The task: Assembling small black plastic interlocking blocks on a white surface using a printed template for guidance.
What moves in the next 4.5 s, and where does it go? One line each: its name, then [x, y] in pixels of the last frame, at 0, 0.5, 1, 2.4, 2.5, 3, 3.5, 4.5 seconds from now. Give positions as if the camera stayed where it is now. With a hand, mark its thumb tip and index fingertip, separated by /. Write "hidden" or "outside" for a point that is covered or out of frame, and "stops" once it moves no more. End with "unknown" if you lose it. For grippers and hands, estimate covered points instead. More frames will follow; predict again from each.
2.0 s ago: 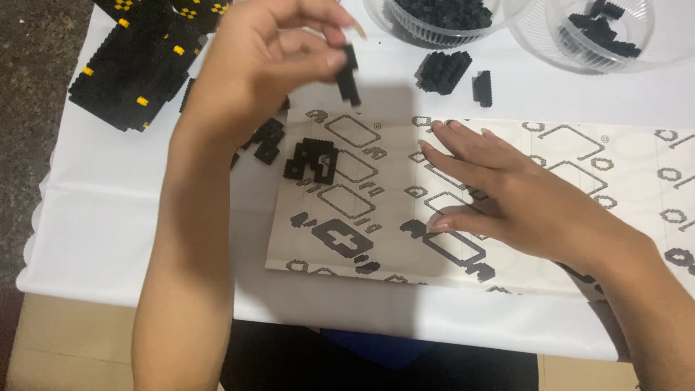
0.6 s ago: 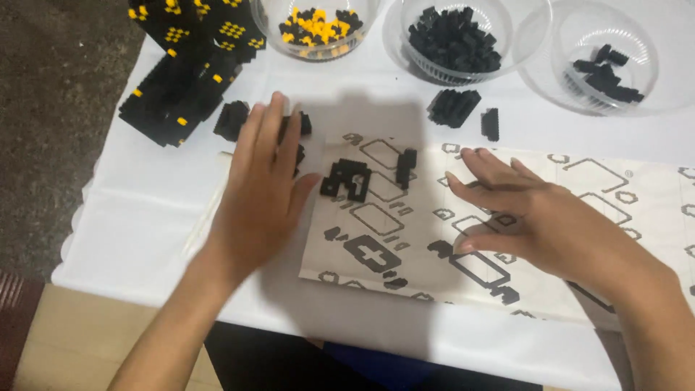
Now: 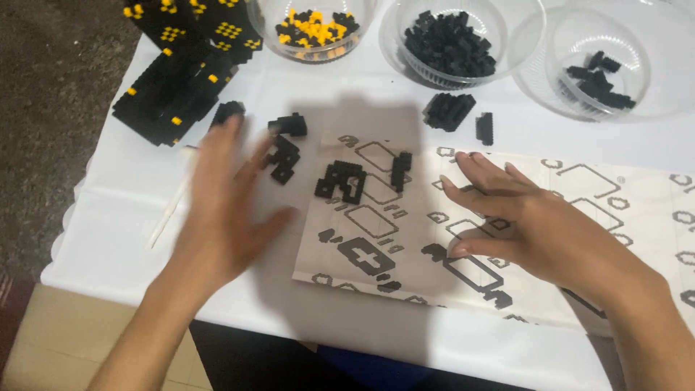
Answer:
black block frame assembly: [281, 159] [277, 134] [273, 113] [264, 112] stops
small stepped black block assembly: [288, 125] [271, 86] hidden [273, 80] stops
small black block piece: hidden hidden hidden hidden [670, 32] [446, 165] [445, 163] [474, 145]
left hand: [285, 205]/[272, 141] [290, 107]/[294, 65] [287, 127]/[287, 72] [618, 28]/[635, 22] [643, 21]/[670, 15] [450, 178]/[432, 154] [435, 171]/[394, 148] [409, 130]/[418, 104]
right hand: [459, 254]/[445, 193] [460, 257]/[444, 192] [460, 256]/[448, 190] outside outside [449, 172]/[451, 159] [451, 169]/[455, 162] [477, 154]/[479, 131]

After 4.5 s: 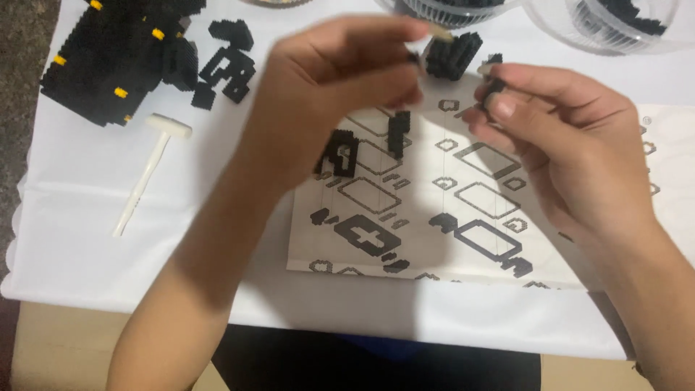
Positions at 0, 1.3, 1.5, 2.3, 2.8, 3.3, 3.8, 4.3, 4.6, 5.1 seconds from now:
small black block piece: [492, 93] [465, 121] [458, 119] [466, 111] [464, 114] [461, 118] [459, 125] [459, 130] [463, 136] [436, 185]
left hand: [414, 79]/[425, 41] [420, 99]/[432, 70] [436, 108]/[443, 71] [454, 113]/[452, 71] [454, 116]/[449, 75] [453, 120]/[443, 89] [451, 127]/[444, 90] [450, 134]/[448, 96] [456, 142]/[452, 104] [139, 199]/[104, 180]
right hand: [497, 105]/[499, 74] [473, 119]/[470, 97] [467, 123]/[465, 100] [481, 118]/[487, 85] [478, 120]/[481, 88] [472, 123]/[475, 89] [469, 131]/[471, 90] [465, 136]/[464, 97] [466, 141]/[466, 108] [442, 199]/[426, 173]

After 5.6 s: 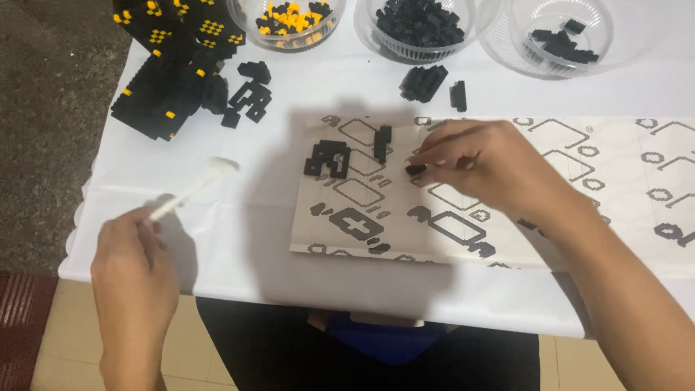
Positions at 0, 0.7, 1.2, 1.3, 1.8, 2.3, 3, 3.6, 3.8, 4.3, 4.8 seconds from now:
small white plastic mallet: [191, 192] [325, 187] [369, 201] [373, 190] [373, 184] [378, 195] [383, 193] [376, 193] [385, 196] [379, 197] [386, 195]
small black block piece: [415, 171] [409, 177] [408, 182] stops
left hand: [146, 229]/[157, 210] [299, 250]/[307, 243] [332, 248]/[338, 241] [337, 244]/[340, 231] [334, 243]/[335, 229] [338, 245]/[339, 228] [337, 240]/[346, 226] [331, 238]/[332, 222] [332, 238]/[335, 226] [331, 237]/[337, 226] [334, 238]/[343, 223]
right hand: [420, 179]/[409, 171] [420, 179]/[403, 163] [417, 185]/[402, 150] [420, 184]/[403, 143] [422, 182]/[407, 130] [426, 181]/[408, 129] [428, 200]/[417, 128] [425, 202]/[415, 122] [427, 200]/[416, 124] [427, 200]/[415, 124] [423, 204]/[415, 125]

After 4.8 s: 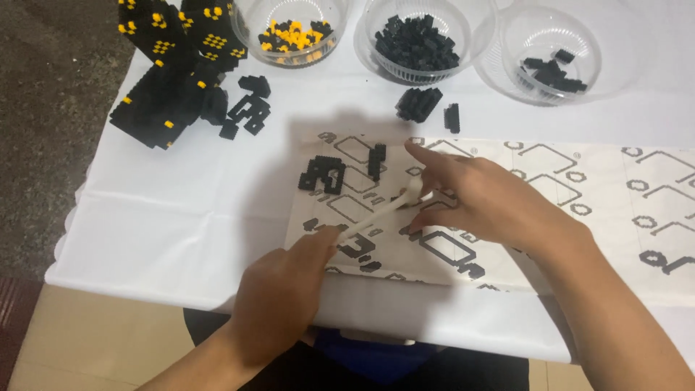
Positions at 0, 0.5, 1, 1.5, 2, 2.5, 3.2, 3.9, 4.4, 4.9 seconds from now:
small white plastic mallet: [379, 212] [368, 216] [240, 197] [245, 205] stops
small black block piece: [401, 204] [400, 203] [410, 185] [480, 107] [475, 109] [465, 112] [462, 112] [460, 99] [459, 88] [486, 103]
thin black brick: hidden hidden hidden hidden hidden hidden hidden hidden [489, 97] [507, 102]
left hand: [324, 255]/[334, 240] [316, 256]/[322, 238] [217, 235]/[209, 215] [490, 123]/[482, 98] [467, 95]/[481, 104] [458, 98]/[471, 108] [454, 98]/[470, 108] [458, 86]/[460, 84] [461, 102]/[462, 83] [483, 113]/[482, 91]
right hand: [412, 224]/[408, 146] [413, 221]/[405, 149] [413, 192]/[395, 171] [482, 121]/[496, 91] [621, 53]/[615, 50] [591, 54]/[568, 51] [607, 46]/[575, 52] [542, 66]/[540, 53] [496, 106]/[492, 88] [520, 106]/[521, 91]

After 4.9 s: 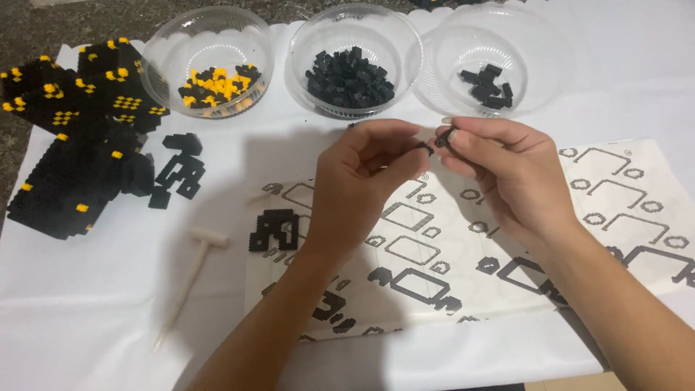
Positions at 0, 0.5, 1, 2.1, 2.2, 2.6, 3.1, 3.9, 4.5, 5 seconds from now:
small white plastic mallet: [189, 283] [189, 283] [189, 283] [189, 283] [189, 283] [189, 283] [189, 283] [337, 280] [340, 275] [328, 272]
small black block piece: [424, 148] [426, 145] [431, 145] [420, 153] [419, 154] [403, 166] [349, 255] [361, 256] [363, 253] [356, 255]
thin black brick: [444, 137] [445, 138] [447, 139] [440, 144] [440, 145] [410, 171] [363, 252] [371, 250] stops
left hand: [423, 158]/[417, 136] [425, 155]/[409, 137] [426, 156]/[407, 140] [423, 159]/[410, 147] [421, 160]/[408, 152] [399, 184]/[393, 158] [168, 319]/[151, 285] [316, 353]/[313, 308] [308, 364]/[322, 304] [297, 357]/[308, 303]
right hand: [458, 140]/[455, 124] [457, 142]/[457, 126] [455, 144]/[458, 126] [449, 149]/[451, 133] [447, 152]/[450, 136] [418, 175]/[416, 159] [373, 257]/[391, 249] [378, 252]/[377, 244] stops

